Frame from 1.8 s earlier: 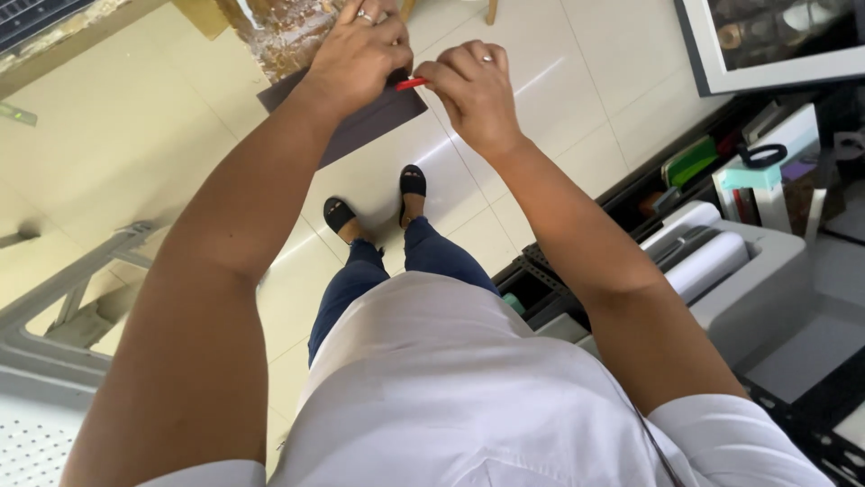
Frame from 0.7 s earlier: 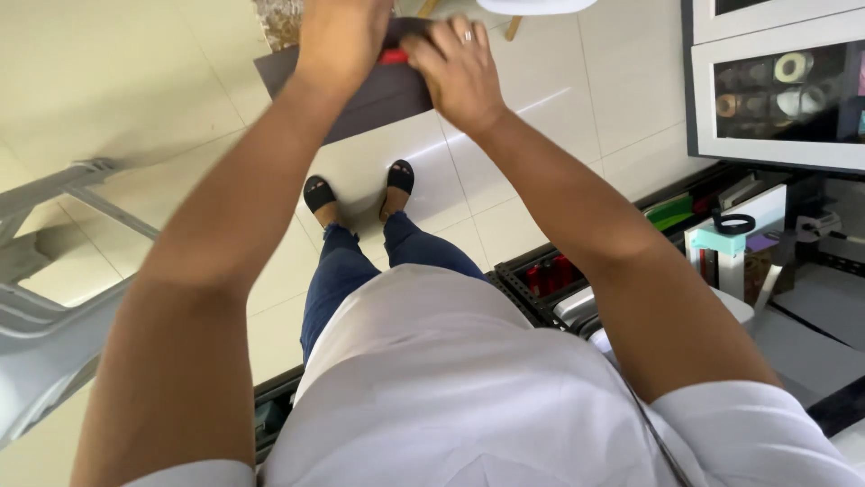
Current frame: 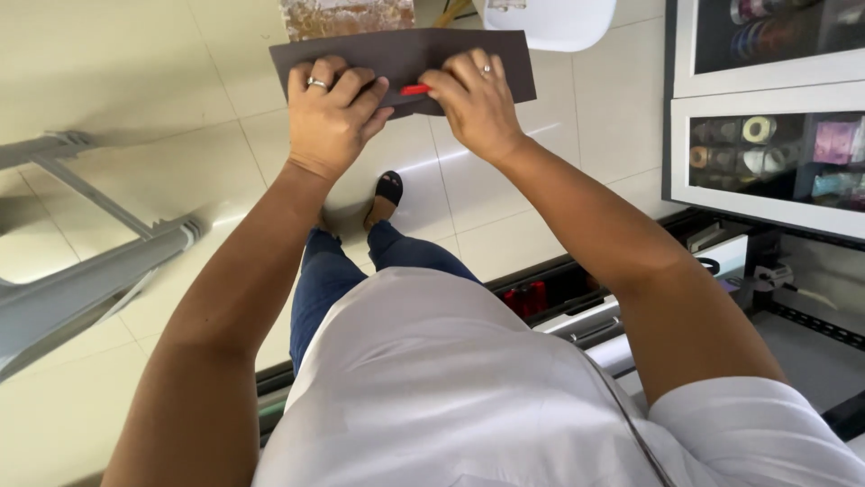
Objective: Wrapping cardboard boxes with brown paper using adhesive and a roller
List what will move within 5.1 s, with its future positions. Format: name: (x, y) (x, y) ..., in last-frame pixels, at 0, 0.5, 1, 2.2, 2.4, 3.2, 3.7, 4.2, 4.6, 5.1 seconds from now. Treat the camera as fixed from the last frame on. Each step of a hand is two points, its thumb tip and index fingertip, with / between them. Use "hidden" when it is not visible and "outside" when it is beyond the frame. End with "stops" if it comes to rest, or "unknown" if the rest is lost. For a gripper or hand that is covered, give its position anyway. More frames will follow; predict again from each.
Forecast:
brown paper-covered box: (385, 70) (373, 73) (344, 76) (351, 80) (351, 73) (347, 79) (341, 75) (338, 79) (332, 82) (351, 79)
red plastic scraper: (416, 89) (389, 44) (350, 49) (294, 94) (298, 52) (296, 48) (400, 63) (372, 62) (354, 80) (296, 104)
left hand: (392, 106)/(382, 82) (382, 106)/(361, 74) (341, 109)/(261, 59) (343, 111)/(232, 60) (346, 112)/(226, 57) (354, 114)/(240, 61) (345, 114)/(236, 59) (332, 119)/(236, 58) (329, 119)/(241, 52) (313, 113)/(241, 52)
right hand: (431, 75)/(426, 67) (408, 48)/(400, 38) (362, 49)/(353, 37) (315, 92)/(296, 75) (328, 48)/(309, 33) (321, 55)/(293, 29) (403, 81)/(405, 40) (370, 85)/(387, 50) (363, 105)/(382, 70) (324, 121)/(322, 85)

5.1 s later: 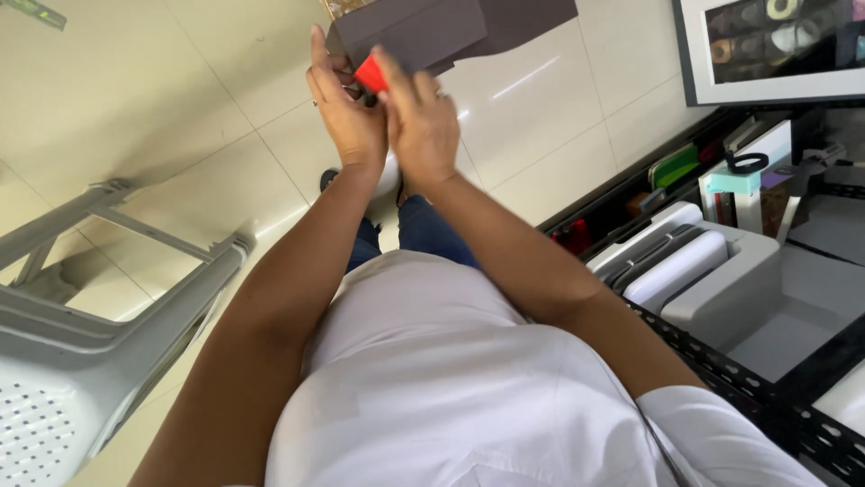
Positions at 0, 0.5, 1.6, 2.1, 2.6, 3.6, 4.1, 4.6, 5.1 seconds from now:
brown paper-covered box: (412, 37) (406, 40) (407, 13) (418, 29) (414, 28) (397, 39) (419, 35) (412, 41) (423, 39)
red plastic scraper: (372, 73) (459, 11) (366, 79) (339, 40) (366, 32) (415, 10) (380, 54) (481, 23) (505, 19)
left hand: (378, 83)/(311, 36) (402, 89)/(311, 32) (392, 80)/(304, 33) (394, 88)/(306, 39) (394, 93)/(311, 43) (383, 77)/(321, 37) (377, 80)/(312, 35) (403, 92)/(313, 31) (408, 87)/(350, 22)
right hand: (398, 85)/(396, 47) (453, 32)/outside (394, 58)/(370, 63) (367, 38)/(348, 30) (387, 40)/(380, 9) (424, 37)/(433, 9) (401, 72)/(404, 30) (468, 43)/(488, 12) (517, 22)/(517, 20)

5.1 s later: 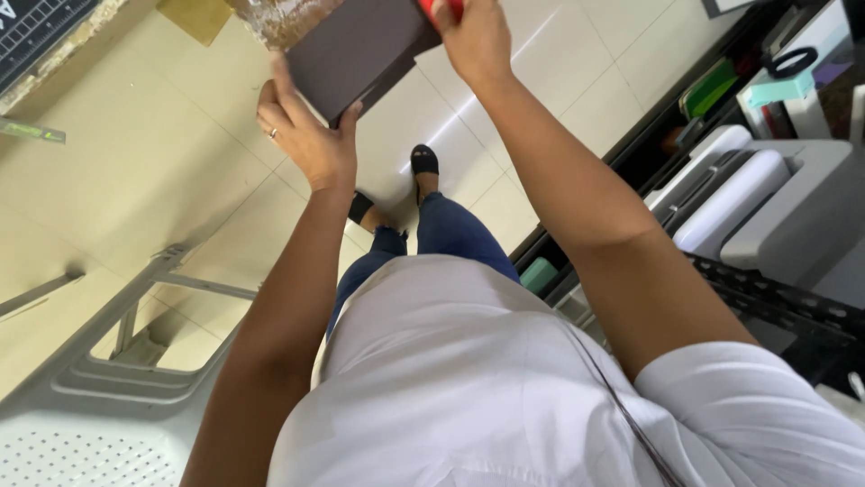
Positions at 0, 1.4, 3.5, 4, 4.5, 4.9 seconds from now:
brown paper-covered box: (358, 54) (366, 29) (353, 28) (341, 29) (332, 58) (341, 62)
red plastic scraper: (438, 7) outside outside outside (322, 20) (308, 38)
left hand: (363, 103)/(282, 62) (388, 65)/(371, 45) (376, 44)/(365, 27) (365, 40)/(360, 28) (340, 85)/(298, 72) (346, 91)/(289, 80)
right hand: (450, 7)/(451, 4) outside outside outside unknown

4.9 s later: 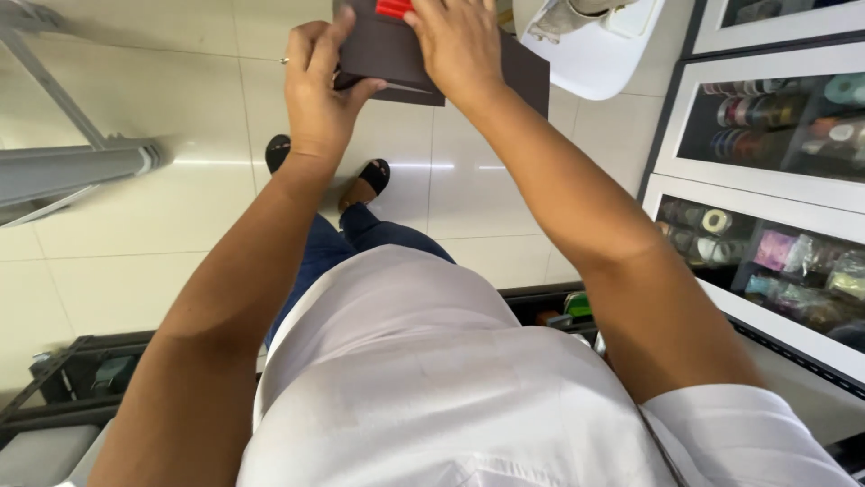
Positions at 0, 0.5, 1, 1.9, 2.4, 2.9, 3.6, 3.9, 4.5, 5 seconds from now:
brown paper-covered box: (403, 54) (405, 43) (401, 48) (401, 47) (413, 36) (404, 53) (398, 50) (407, 42) stops
red plastic scraper: (395, 8) (371, 28) (437, 11) (354, 3) (380, 40) (480, 66) (464, 46) (413, 24) (363, 17) (335, 25)
left hand: (384, 77)/(348, 19) (382, 81)/outside (381, 83)/outside (382, 81)/outside (367, 77)/outside (372, 85)/outside (372, 85)/outside (352, 63)/outside (330, 37)/outside (366, 78)/outside
right hand: (411, 12)/outside (395, 27)/(385, 10) (446, 18)/outside (379, 3)/outside (400, 66)/(410, 26) (466, 73)/(496, 53) (452, 62)/(476, 45) (411, 55)/(437, 28) (373, 46)/(398, 17) (373, 35)/(346, 7)

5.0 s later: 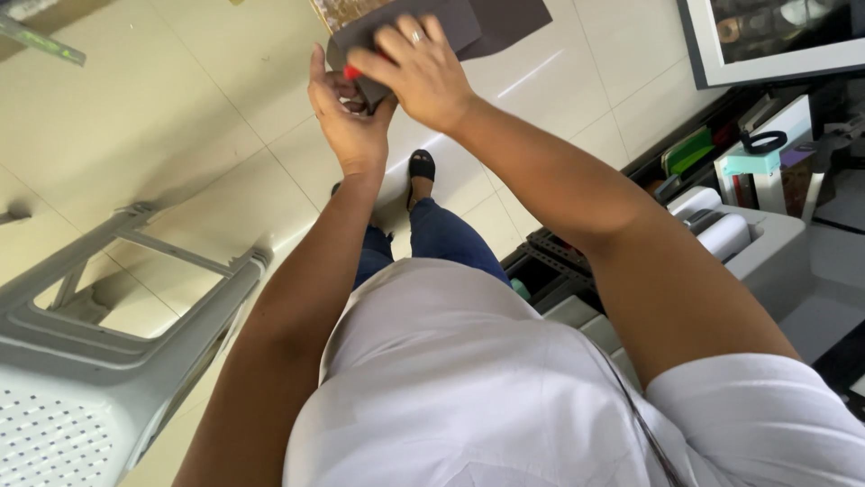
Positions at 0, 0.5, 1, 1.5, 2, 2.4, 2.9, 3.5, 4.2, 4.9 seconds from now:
brown paper-covered box: (408, 41) (408, 42) (414, 34) (406, 46) (414, 36) (413, 41) (397, 48) (417, 39) (414, 19) (424, 25)
red plastic scraper: (353, 72) (350, 37) (362, 38) (462, 11) (377, 54) (361, 58) (420, 9) (362, 71) (475, 32) (467, 36)
left hand: (391, 94)/(313, 49) (397, 97)/(313, 49) (368, 92)/(312, 48) (402, 96)/(317, 44) (354, 75)/(318, 39) (351, 79)/(316, 42) (393, 97)/(313, 44) (367, 78)/(317, 38) (444, 62)/(438, 32) (443, 51)/(444, 31)
right hand: (383, 58)/(353, 52) (381, 49)/(356, 26) (387, 60)/(388, 27) (456, 24)/(465, 7) (407, 70)/(409, 30) (388, 69)/(396, 21) (433, 33)/(441, 17) (398, 78)/(399, 35) (483, 33)/(480, 7) (509, 7)/(473, 4)

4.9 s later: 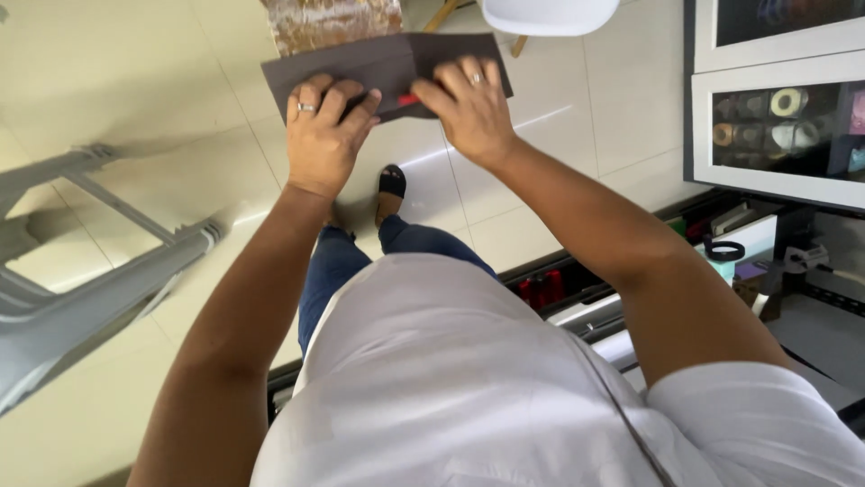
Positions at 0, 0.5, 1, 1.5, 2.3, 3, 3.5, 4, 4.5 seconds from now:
brown paper-covered box: (358, 81) (354, 79) (341, 90) (366, 174) outside outside outside outside outside
red plastic scraper: (409, 99) (367, 12) outside outside stops
left hand: (377, 109)/(374, 93) (367, 109)/(360, 88) (313, 125)/(240, 86) (311, 192)/(284, 179) outside outside unknown
right hand: (451, 85)/(411, 74) (390, 20)/(376, 2) outside (418, 146)/(416, 151) outside outside unknown

